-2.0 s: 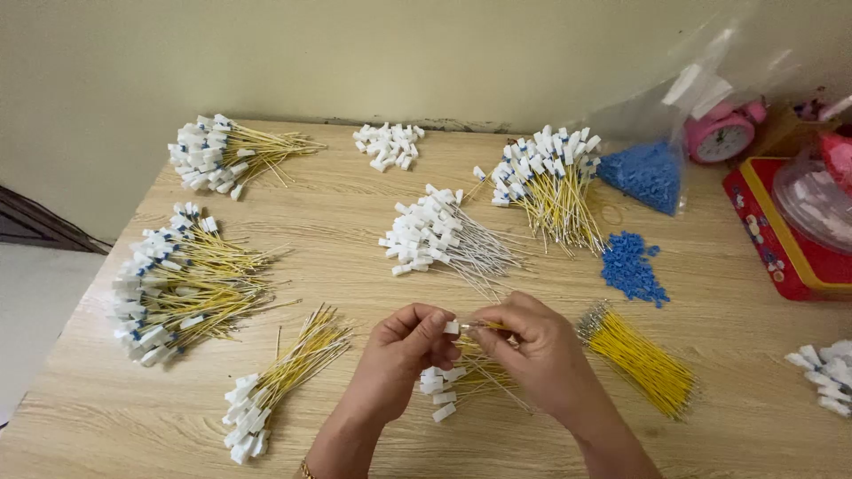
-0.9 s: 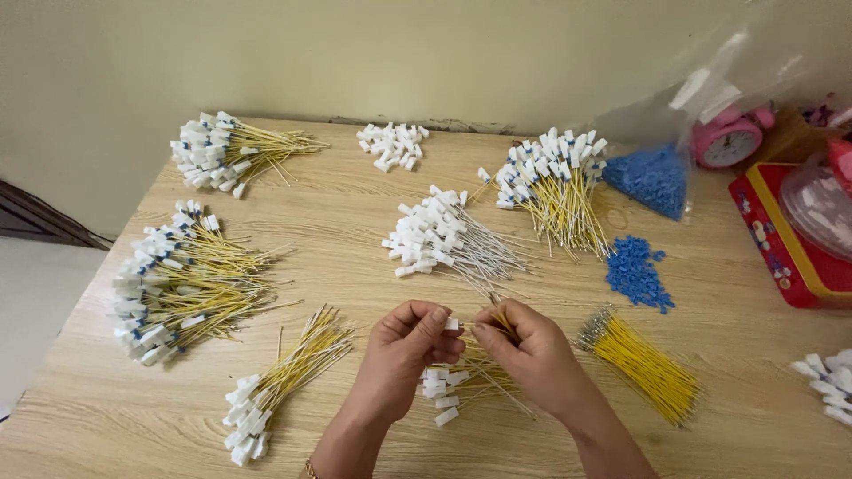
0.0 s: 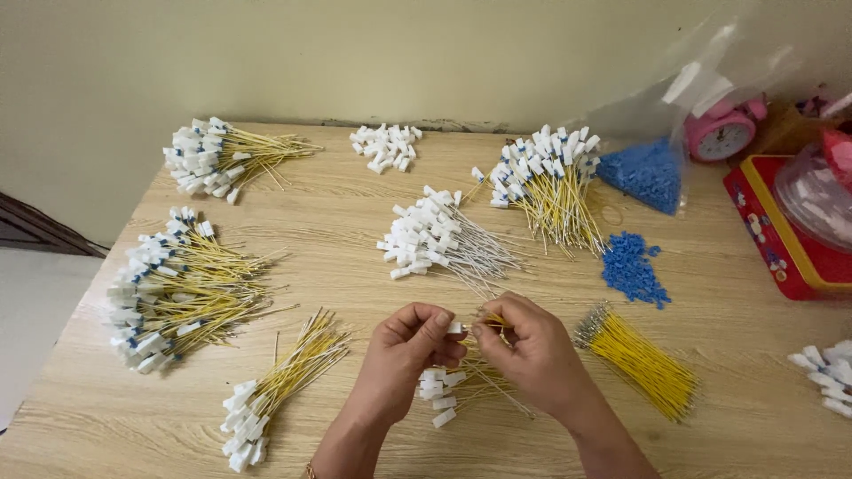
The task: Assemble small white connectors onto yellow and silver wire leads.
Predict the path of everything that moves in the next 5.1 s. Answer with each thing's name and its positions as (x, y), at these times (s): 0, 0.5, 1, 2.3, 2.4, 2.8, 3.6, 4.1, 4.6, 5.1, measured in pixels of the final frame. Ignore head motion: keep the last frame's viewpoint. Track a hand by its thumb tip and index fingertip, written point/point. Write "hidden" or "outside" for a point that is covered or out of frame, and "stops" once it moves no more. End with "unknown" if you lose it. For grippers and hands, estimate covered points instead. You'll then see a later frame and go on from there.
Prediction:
white connector with wire lead: hidden hidden hidden (413, 286) (422, 301) (441, 313) (445, 318) (449, 325) (453, 331) hidden
small bunch of yellow wires: (495, 319) (494, 319) (491, 323) (515, 308) (510, 310) (506, 320) (501, 318) (498, 318) (485, 329) (497, 319)
left hand: (441, 316)/(450, 322) (443, 316)/(452, 322) (451, 323)/(459, 327) (421, 297)/(420, 283) (430, 311)/(431, 297) (441, 318)/(445, 306) (441, 324)/(447, 311) (447, 329)/(451, 317) (457, 335)/(462, 323) (414, 259)/(410, 243)
right hand: (479, 332)/(482, 326) (479, 333)/(480, 327) (478, 334)/(480, 330) (489, 316)/(485, 311) (485, 319)/(480, 315) (482, 320)/(480, 317) (479, 321)/(483, 321) (479, 327)/(483, 330) (472, 336)/(479, 335) (484, 325)/(476, 302)

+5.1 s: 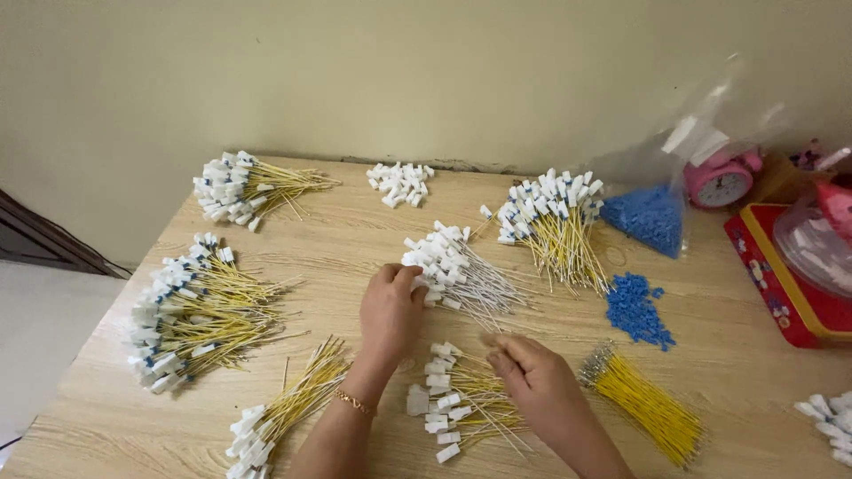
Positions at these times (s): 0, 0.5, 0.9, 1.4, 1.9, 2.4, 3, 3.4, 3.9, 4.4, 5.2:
white connector with wire lead: hidden hidden (431, 295) (453, 347) (456, 352) (462, 365) hidden hidden hidden hidden hidden
white connector with wire lead: hidden hidden hidden hidden hidden hidden hidden (414, 279) (445, 338) (464, 356) (454, 350)
small bunch of yellow wires: (503, 351) (511, 345) (521, 348) (507, 349) (509, 358) (499, 363) (502, 343) (512, 349) (501, 358) (503, 358) (510, 357)
left hand: (423, 288)/(419, 273) (425, 287)/(424, 274) (431, 303)/(430, 289) (449, 355)/(455, 340) (452, 359)/(461, 345) (464, 373)/(472, 362) (412, 275)/(408, 256) (428, 286)/(416, 275) (450, 348)/(455, 336) (453, 352)/(462, 345) (441, 345)/(452, 337)
right hand: (490, 357)/(483, 334) (495, 352)/(493, 349) (497, 349)/(493, 340) (491, 360)/(491, 354) (488, 365)/(489, 366) (484, 369)/(490, 368) (492, 352)/(490, 329) (487, 351)/(490, 349) (479, 360)/(480, 356) stops

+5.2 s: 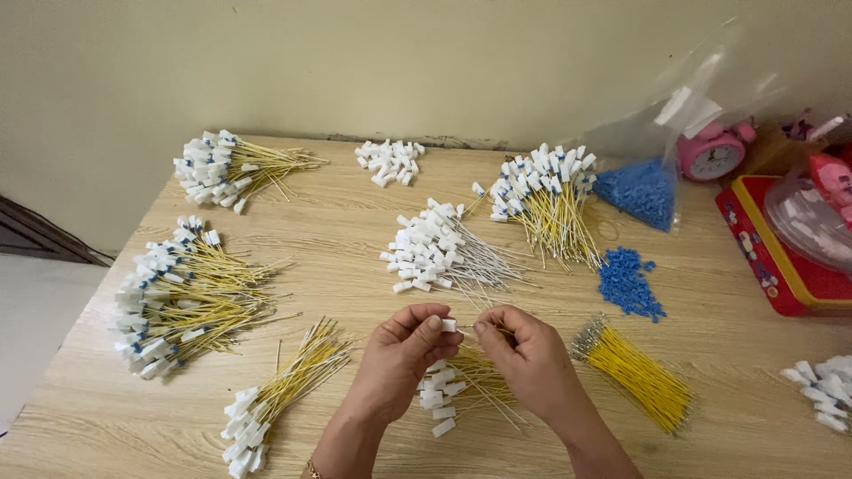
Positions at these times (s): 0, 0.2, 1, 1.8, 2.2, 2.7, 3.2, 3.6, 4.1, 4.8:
white connector with wire lead: (447, 325) (451, 327) (454, 330) (458, 337) (459, 334) (455, 330) (455, 327) (458, 329) (463, 334) hidden
left hand: (434, 320)/(446, 312) (438, 322)/(449, 317) (441, 324)/(449, 322) (448, 330)/(454, 326) (446, 326)/(452, 325) (441, 322)/(449, 320) (442, 319)/(449, 317) (444, 320)/(452, 318) (453, 328)/(457, 325) (405, 261)/(399, 246)

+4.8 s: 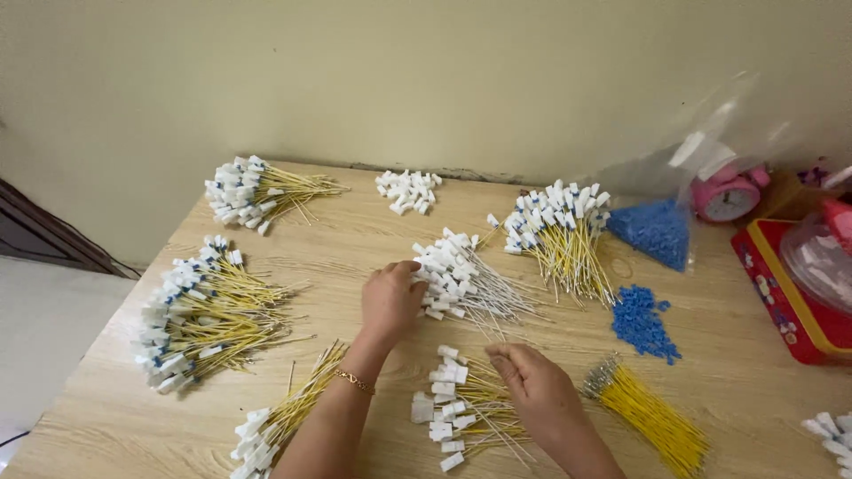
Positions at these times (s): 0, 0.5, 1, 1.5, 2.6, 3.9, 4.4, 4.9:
white connector with wire lead: hidden (414, 286) (457, 359) (467, 366) (452, 353) hidden hidden hidden
small bunch of yellow wires: (505, 354) (515, 354) (505, 368) (503, 374) hidden hidden hidden hidden
small pile of white connectors with yellow and white leads: (466, 406) (466, 406) (466, 406) (466, 406) (466, 406) outside (315, 474) (320, 454)
left hand: (421, 284)/(416, 268) (418, 290)/(416, 280) (444, 356)/(457, 348) (455, 362)/(466, 356) (436, 349)/(446, 338) (296, 410)/(293, 381) (287, 398)/(288, 371) (436, 434)/(422, 327)
right hand: (498, 359)/(491, 346) (490, 356)/(491, 352) (490, 369)/(493, 365) (483, 372)/(483, 363) (470, 383)/(475, 368) outside/(342, 471) outside/(318, 436) (617, 426)/(635, 379)

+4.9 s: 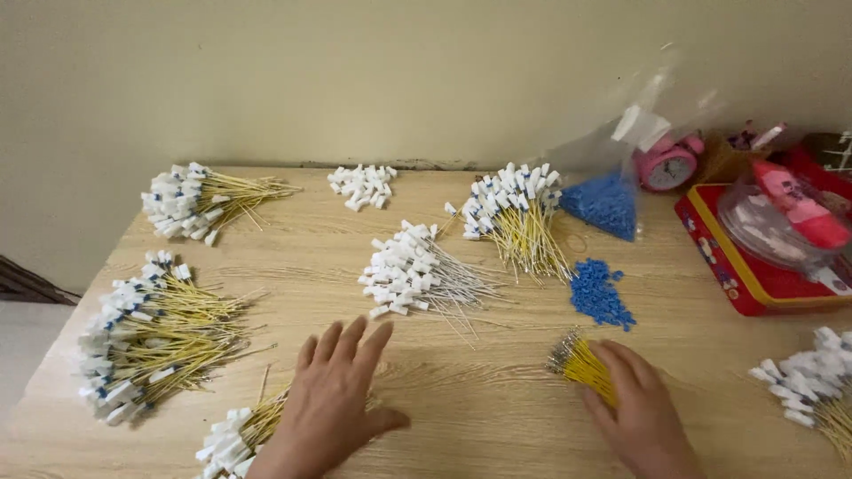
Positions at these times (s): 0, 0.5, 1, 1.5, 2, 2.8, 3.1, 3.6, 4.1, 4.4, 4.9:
small pile of white connectors with yellow and white leads: (289, 453) (294, 436) (290, 430) stops
pile of white connectors with silver-white leads: (421, 273) (421, 273) (421, 273) (443, 265) (448, 284) (437, 291) stops
small bunch of yellow wires: hidden hidden hidden hidden (603, 352) (646, 349) (590, 349) (503, 362) (503, 372) (498, 370) (494, 373)
white connector with wire lead: hidden hidden hidden hidden hidden hidden hidden (452, 354) (447, 364) (445, 369) (450, 376)
left hand: (407, 419)/(386, 317) (317, 467)/(267, 383) (391, 373)/(361, 293) (458, 266)/(436, 220) (469, 302)/(451, 257) (470, 296)/(465, 282) (458, 294)/(452, 285) (460, 360)/(459, 343) (455, 374)/(457, 359) (444, 372)/(453, 360) (435, 362)/(453, 370)
right hand: (582, 391)/(595, 345) (562, 377)/(577, 326) (591, 388)/(612, 342) (596, 379)/(600, 353) (602, 365)/(608, 353) (629, 349)/(644, 332) (574, 355)/(573, 352) (494, 370)/(488, 363) (480, 381)/(479, 373) (483, 379)/(483, 364) (475, 383)/(479, 371)

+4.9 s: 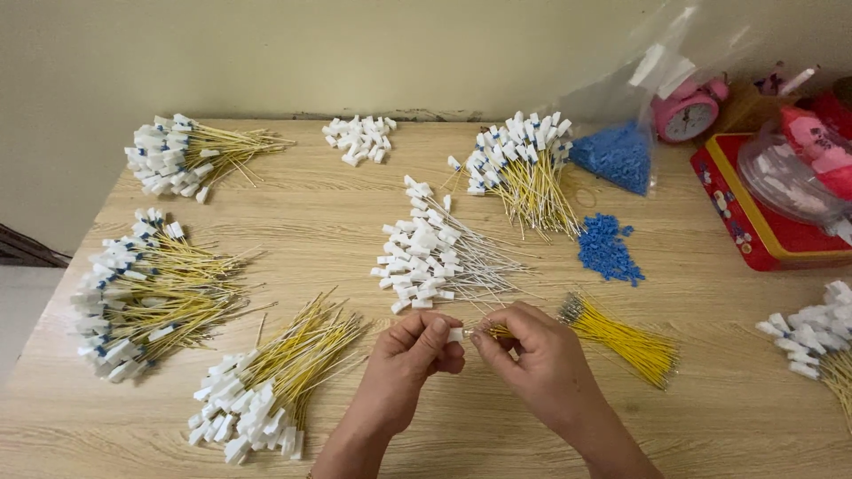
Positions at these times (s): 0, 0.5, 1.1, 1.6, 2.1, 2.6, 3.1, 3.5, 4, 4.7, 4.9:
small bunch of yellow wires: (499, 330) (496, 331) (481, 346) (533, 304) (530, 307) (514, 312) (508, 317) (503, 316) (497, 320) (483, 332) (518, 302)
white connector with wire lead: (454, 334) (454, 336) (461, 349) (445, 354) stops
white connector with wire lead: hidden hidden hidden hidden hidden (452, 297) (457, 317) (461, 321) (463, 326) (460, 336) (449, 333)
left hand: (438, 321)/(456, 328) (442, 322)/(458, 331) (451, 338)/(457, 351) (441, 304)/(433, 293) (457, 264)/(452, 254) (444, 289)/(459, 292) (446, 302)/(468, 310) (452, 306)/(472, 314) (454, 312)/(473, 321) (456, 333)/(453, 337) (452, 304)/(443, 298)
right hand: (480, 340)/(484, 328) (480, 343)/(482, 338) (470, 355)/(477, 350) (520, 309)/(513, 286) (508, 309)/(499, 298) (494, 313)/(488, 298) (486, 319)/(487, 308) (482, 326)/(483, 325) (484, 331)/(486, 321) (485, 342)/(483, 337) (510, 307)/(501, 308)

